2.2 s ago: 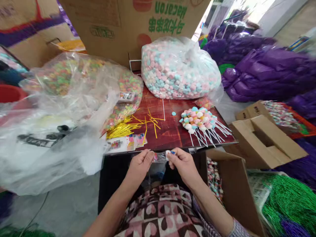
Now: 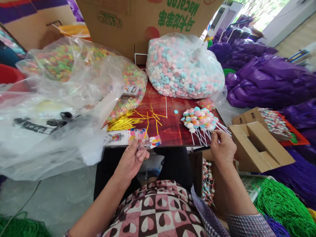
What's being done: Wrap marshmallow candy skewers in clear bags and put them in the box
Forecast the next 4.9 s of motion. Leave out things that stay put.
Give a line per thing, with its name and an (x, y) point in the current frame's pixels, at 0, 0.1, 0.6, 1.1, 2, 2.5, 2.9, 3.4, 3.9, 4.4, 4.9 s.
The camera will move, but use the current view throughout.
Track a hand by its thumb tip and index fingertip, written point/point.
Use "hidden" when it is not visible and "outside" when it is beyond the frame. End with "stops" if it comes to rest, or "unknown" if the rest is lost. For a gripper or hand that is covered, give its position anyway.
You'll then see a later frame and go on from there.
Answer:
clear printed candy bag: (147, 143) (146, 143) (146, 144) (147, 146) (150, 158) (151, 162) (150, 163) (149, 168) (139, 151) (142, 146) (140, 139)
pink marshmallow skewer: hidden hidden (179, 142) (178, 147) (178, 160) (173, 162) (168, 160) (163, 166) (153, 156) (150, 153) (147, 147)
left hand: (140, 138)/(140, 146) (139, 138)/(139, 147) (137, 138)/(138, 147) (137, 139)/(141, 148) (139, 148)/(143, 151) (141, 156)/(146, 153) (146, 162)/(150, 159) (146, 160)/(149, 158) (134, 151)/(145, 139) (153, 149)/(155, 144) (155, 150)/(157, 145)
right hand: (213, 132)/(211, 132) (210, 136)/(209, 134) (194, 151)/(192, 150) (192, 156)/(191, 156) (196, 163)/(194, 163) (190, 163)/(189, 164) (183, 165)/(185, 166) (177, 166)/(177, 168) (166, 163)/(166, 162) (160, 162)/(156, 169) (158, 162)/(154, 164)

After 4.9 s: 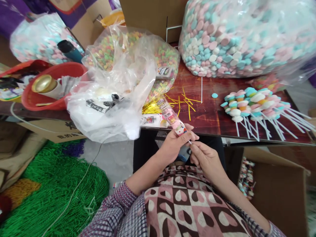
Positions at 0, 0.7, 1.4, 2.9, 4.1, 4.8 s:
clear printed candy bag: (174, 120) (175, 131) (182, 119) (173, 119) (159, 110) (153, 111)
pink marshmallow skewer: (180, 129) (178, 135) (183, 122) (174, 121) (160, 112) (154, 113)
left hand: (191, 131)/(192, 127) (179, 121)/(181, 128) (189, 134)/(186, 143) (190, 130)/(190, 137) (163, 119)/(165, 127) (157, 118)/(160, 126)
right hand: (191, 144)/(185, 146) (190, 142)/(187, 150) (194, 142)/(189, 138) (199, 138)/(194, 139) (182, 112)/(176, 111) (183, 114)/(183, 115)

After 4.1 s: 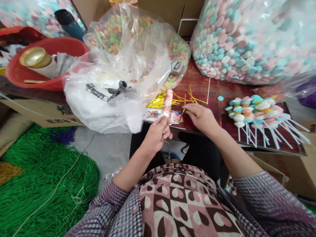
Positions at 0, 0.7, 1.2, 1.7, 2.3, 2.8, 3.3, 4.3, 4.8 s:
clear printed candy bag: (167, 105) (161, 105) (182, 112) (185, 111) (201, 117) (198, 113) (188, 114) (194, 135) (231, 152)
pink marshmallow skewer: (167, 107) (161, 107) (181, 113) (184, 113) (200, 118) (197, 114) (188, 116) (195, 134) (231, 152)
gold twist tie: (183, 111) (185, 114) (180, 124) (179, 125) (192, 133) (189, 129) (191, 131) (202, 130) (233, 143)
left hand: (170, 115)/(170, 123) (163, 113)/(165, 122) (181, 124)/(178, 129) (180, 122)/(179, 131) (193, 130)/(190, 143) (188, 124)/(186, 135) (196, 128)/(195, 123) (202, 141)/(200, 147) (198, 137)/(201, 137)
right hand: (187, 111)/(182, 109) (187, 112)/(187, 114) (184, 129)/(183, 130) (184, 128)/(182, 129) (191, 130)/(189, 131) (192, 129)/(189, 132) (194, 132)/(191, 136) (202, 131)/(199, 131) (233, 145)/(230, 146)

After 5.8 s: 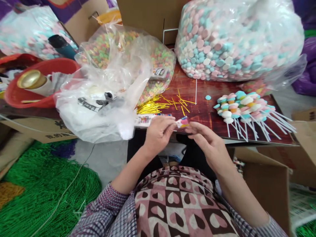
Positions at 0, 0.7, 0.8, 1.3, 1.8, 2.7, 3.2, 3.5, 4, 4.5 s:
clear printed candy bag: (178, 123) (187, 134) (185, 135) (187, 135) (190, 139) (178, 128) (179, 130) (181, 135) (183, 139) (182, 145)
blue and white marshmallow skewer: hidden hidden hidden hidden hidden (256, 105) (264, 109) (219, 131) (212, 138) (203, 144)
left hand: (175, 124)/(176, 124) (180, 130)/(174, 136) (180, 129)/(174, 137) (183, 133)/(180, 134) (186, 136)/(186, 138) (172, 127)/(171, 130) (170, 131)/(171, 133) (171, 135)/(172, 137) (174, 137)/(176, 138) (177, 139)/(179, 141)
right hand: (193, 135)/(190, 128) (198, 132)/(199, 140) (198, 132)/(198, 142) (194, 130)/(193, 138) (200, 128)/(201, 146) (269, 111)/(265, 112) (269, 125)/(267, 124) (240, 136)/(234, 138) (241, 144)/(234, 144) (229, 148)/(224, 148)

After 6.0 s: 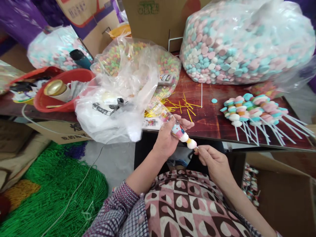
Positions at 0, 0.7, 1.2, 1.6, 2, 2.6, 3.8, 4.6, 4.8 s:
clear printed candy bag: (169, 120) (172, 121) (168, 117) (168, 117) (163, 117) (166, 118) (166, 121) (164, 122) (165, 124)
left hand: (175, 115)/(180, 118) (180, 119)/(185, 123) (183, 124)/(189, 132) (188, 133)/(191, 123) (174, 118)/(177, 117) (177, 122)/(182, 126) (169, 118)/(174, 122) (165, 117)/(167, 116) (166, 118)/(163, 117)
right hand: (198, 148)/(194, 152) (195, 150)/(192, 153) (192, 150)/(188, 150) (190, 151)/(186, 149) (194, 150)/(193, 150) (192, 151)/(190, 160) (188, 149)/(186, 151) (197, 147)/(193, 144) (197, 148)/(194, 146)

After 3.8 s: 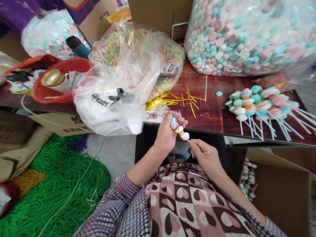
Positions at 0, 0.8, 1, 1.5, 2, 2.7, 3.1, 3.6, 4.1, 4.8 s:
clear printed candy bag: (168, 113) (166, 115) (167, 116) (169, 120) (167, 119) (168, 119) (165, 120) (170, 117) (170, 117) (169, 111)
blue and white marshmallow skewer: (180, 130) (189, 128) (188, 129) (188, 132) (187, 132) (188, 132) (185, 135) (188, 132) stops
left hand: (171, 110)/(176, 114) (167, 110)/(169, 109) (168, 110)/(164, 109) (173, 111)/(170, 112) (176, 115)/(173, 116) (170, 112)/(171, 114) (172, 113)/(168, 114) (174, 113)/(174, 114) (177, 114)/(174, 116) (185, 120)/(188, 120)
right hand: (190, 142)/(187, 144) (199, 141)/(195, 138) (199, 142)/(196, 139) (200, 143)/(198, 142) (203, 143)/(199, 144) (197, 144)/(195, 142) (199, 142)/(196, 144) (199, 141)/(197, 147) (199, 142)/(196, 142) (195, 141)/(192, 143)

